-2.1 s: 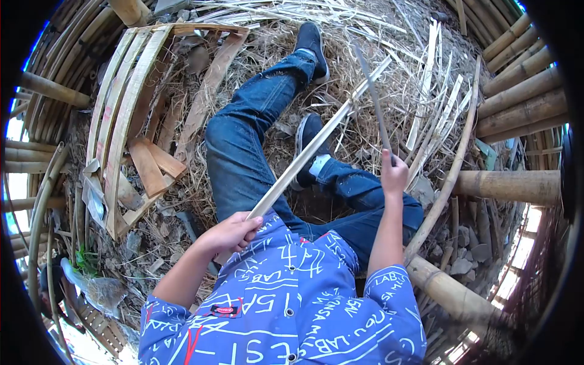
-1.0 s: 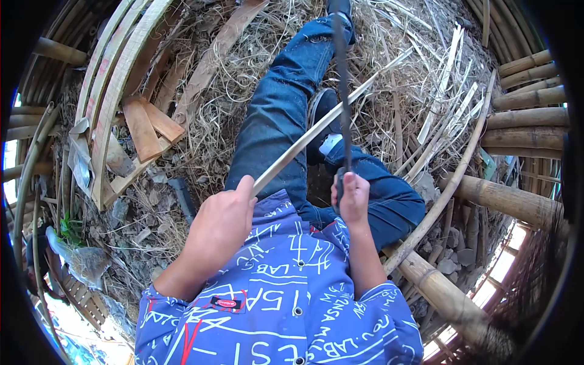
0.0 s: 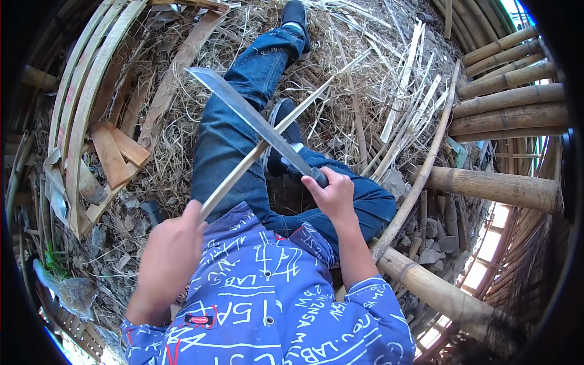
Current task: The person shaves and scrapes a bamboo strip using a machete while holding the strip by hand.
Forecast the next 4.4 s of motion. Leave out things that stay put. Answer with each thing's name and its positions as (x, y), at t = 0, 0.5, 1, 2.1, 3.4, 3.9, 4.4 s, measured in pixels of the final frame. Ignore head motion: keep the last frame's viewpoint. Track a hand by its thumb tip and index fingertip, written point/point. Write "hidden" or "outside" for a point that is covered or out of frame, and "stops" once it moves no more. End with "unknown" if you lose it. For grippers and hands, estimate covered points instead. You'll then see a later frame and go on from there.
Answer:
pale bamboo strip: (266, 143) (209, 118) (230, 139) (234, 148) (238, 146) (240, 152) (235, 147)
machete with dark handle: (263, 128) (190, 139) (200, 145) (225, 126) (244, 101) (292, 89) (200, 168)
left hand: (202, 223)/(192, 219) (139, 246)/(135, 238) (178, 215)/(170, 218) (185, 225)/(179, 225) (192, 224)/(185, 225) (194, 229)/(187, 229) (190, 222)/(182, 224)
right hand: (300, 175)/(317, 178) (250, 190)/(274, 187) (250, 194)/(270, 199) (270, 176)/(289, 178) (273, 148)/(293, 158) (302, 119)/(313, 137) (237, 202)/(267, 192)

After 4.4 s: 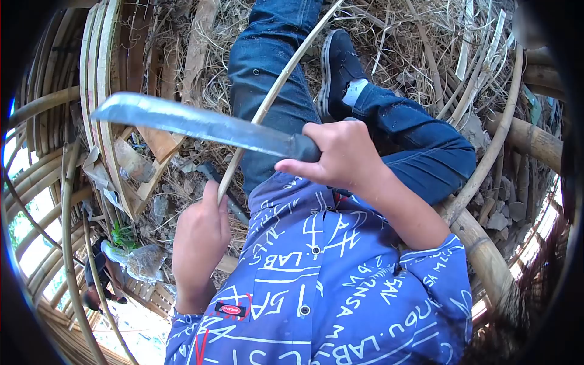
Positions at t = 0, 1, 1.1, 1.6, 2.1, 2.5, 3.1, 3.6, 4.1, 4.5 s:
pale bamboo strip: (272, 95) (275, 101) (275, 102) (276, 115) (273, 108) (275, 114) (280, 114) (288, 100) (295, 107) (300, 95)
machete with dark handle: (228, 130) (217, 142) (225, 145) (338, 30) (225, 152) (336, 26) (268, 64) (241, 111) (335, 23) (240, 138)
left hand: (226, 195)/(218, 198) (231, 198)/(230, 193) (233, 198)/(230, 194) (240, 203)/(236, 202) (233, 200)/(237, 195) (241, 203)/(241, 201) (251, 197)/(252, 202) (249, 199)/(252, 200) (264, 198)/(265, 201) (258, 193)/(262, 201)
right hand: (278, 167)/(321, 147) (274, 178)/(312, 160) (276, 169)/(319, 154) (361, 65)/(380, 83) (275, 171)/(319, 150) (360, 67)/(382, 85) (329, 103)/(359, 104) (298, 157)/(340, 143) (376, 65)/(398, 84) (296, 169)/(336, 152)

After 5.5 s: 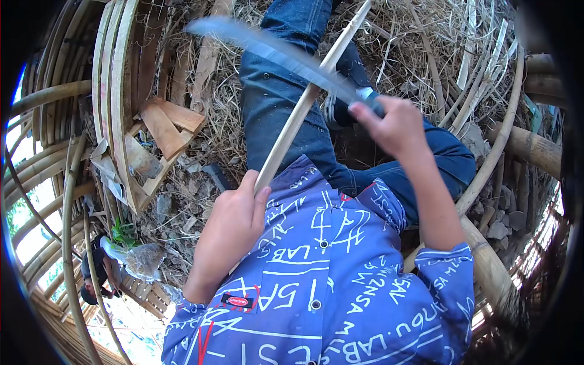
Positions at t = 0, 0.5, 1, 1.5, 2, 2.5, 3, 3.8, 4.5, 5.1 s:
pale bamboo strip: (305, 103) (304, 96) (293, 106) (294, 104) (293, 104) (296, 99) (295, 101) (305, 103) (294, 109) (308, 96)
machete with dark handle: (292, 60) (250, 123) (278, 65) (230, 115) (355, 21) (294, 47) (248, 105) (275, 108) (383, 53) (371, 66)
left hand: (265, 187)/(258, 184) (259, 185)/(250, 182) (254, 185)/(244, 187) (253, 185)/(244, 185) (247, 190)/(243, 186) (254, 185)/(246, 182) (260, 184)/(250, 179) (273, 192)/(266, 191) (254, 194)/(250, 190) (260, 187)/(264, 192)
right hand: (349, 108)/(379, 118) (309, 161)/(349, 151) (345, 111)/(374, 108) (297, 156)/(337, 147) (393, 76)/(410, 98) (351, 95)/(378, 104) (315, 147)/(348, 139) (341, 141)/(370, 128) (415, 107)/(429, 119) (385, 130)/(382, 153)

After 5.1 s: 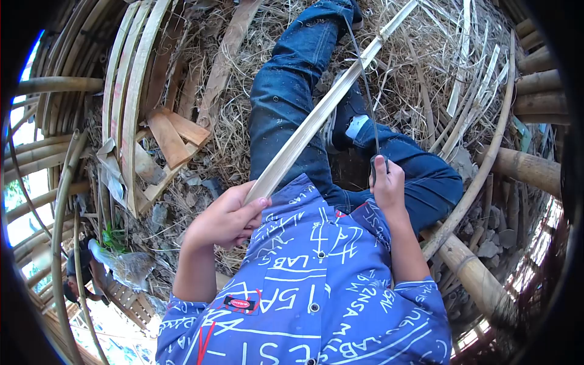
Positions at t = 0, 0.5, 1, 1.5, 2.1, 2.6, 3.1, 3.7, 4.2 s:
pale bamboo strip: (315, 120) (319, 124) (316, 128) (322, 130) (313, 117) stops
machete with dark handle: (369, 96) (276, 138) (347, 79) (268, 154) (326, 99) (257, 159) (323, 80) (315, 82) (370, 53)
left hand: (267, 197)/(270, 202) (279, 196)/(279, 199) (271, 189)/(279, 199) (280, 191)/(282, 204) (263, 182)/(265, 193) (267, 186)/(271, 197) (260, 190)/(262, 200) (252, 188)/(255, 201) (247, 205)/(244, 216)
right hand: (379, 152)/(375, 174) (322, 203)/(344, 199) (373, 137)/(382, 146) (328, 186)/(353, 179) (369, 150)/(386, 154) (317, 180)/(346, 164) (367, 117)/(387, 121) (360, 129)/(377, 131) (390, 86)/(401, 107)

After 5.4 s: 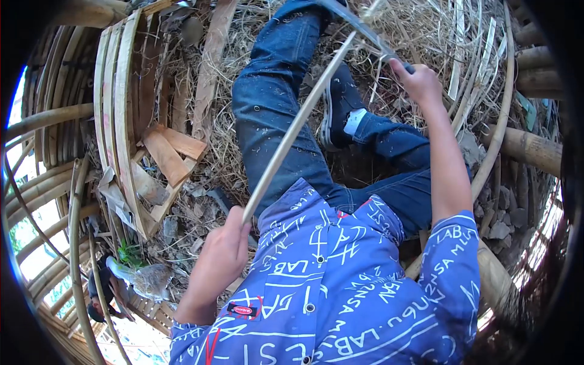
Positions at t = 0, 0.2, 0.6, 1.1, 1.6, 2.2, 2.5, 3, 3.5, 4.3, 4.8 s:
pale bamboo strip: (299, 120) (302, 115) (301, 113) (301, 111) (304, 114) (309, 114) (312, 118) (316, 117) (314, 108) (314, 115) (312, 111)
machete with dark handle: (361, 27) (358, 29) (338, 43) (302, 74) (335, 32) (360, 29) (362, 34) (367, 48) (336, 59) (373, 30) (368, 39)
left hand: (247, 225)/(242, 223) (250, 221)/(245, 219) (245, 228)/(245, 231) (253, 220)/(248, 219) (254, 218)/(250, 217) (253, 221)/(251, 220) (258, 226)/(263, 229) (268, 217)/(266, 226) (257, 218)/(250, 218) (260, 227)/(265, 222) (257, 221)/(261, 216)
right hand: (388, 59)/(408, 78) (378, 72)/(401, 88) (374, 81)/(393, 93) (349, 107)/(378, 105) (363, 87)/(382, 97) (392, 65)/(407, 85) (373, 80)/(385, 104) (386, 86)/(371, 115) (378, 101)/(400, 105) (410, 63)/(433, 68) (411, 72)/(429, 82)

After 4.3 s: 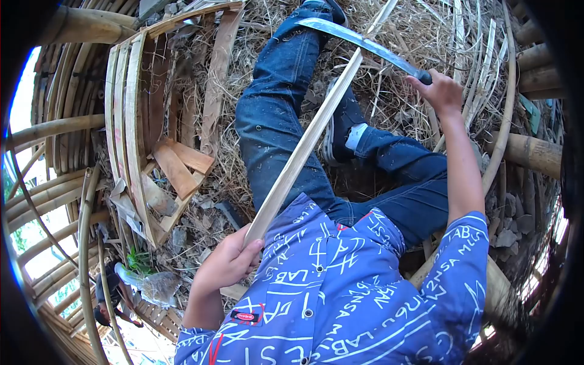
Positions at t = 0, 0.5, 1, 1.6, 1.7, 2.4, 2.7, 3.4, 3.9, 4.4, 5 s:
pale bamboo strip: (311, 134) (309, 130) (311, 128) (317, 122) (319, 122) (300, 128) (281, 151) (283, 135) (284, 140) (285, 154) (287, 165)
machete with dark handle: (370, 46) (365, 55) (346, 68) (416, 44) (426, 53) (327, 127) (253, 142) (438, 113) (400, 120) (241, 170) (322, 105)
left hand: (260, 239)/(265, 234) (258, 234)/(262, 229) (261, 232)/(254, 213) (254, 252)/(261, 220) (254, 251)/(261, 219) (257, 224)/(246, 203) (247, 242)/(255, 216) (243, 231)/(235, 212) (244, 228)/(238, 216) (252, 227)/(246, 228) (254, 232)/(248, 231)
right hand: (407, 77)/(430, 80) (407, 85)/(426, 94) (369, 116)/(374, 134) (422, 71)/(428, 92) (430, 77)/(432, 95) (348, 169)/(351, 178) (304, 199)/(323, 201) (440, 129)/(428, 150) (370, 184)/(376, 185) (304, 221)/(309, 210) (368, 163)/(373, 160)

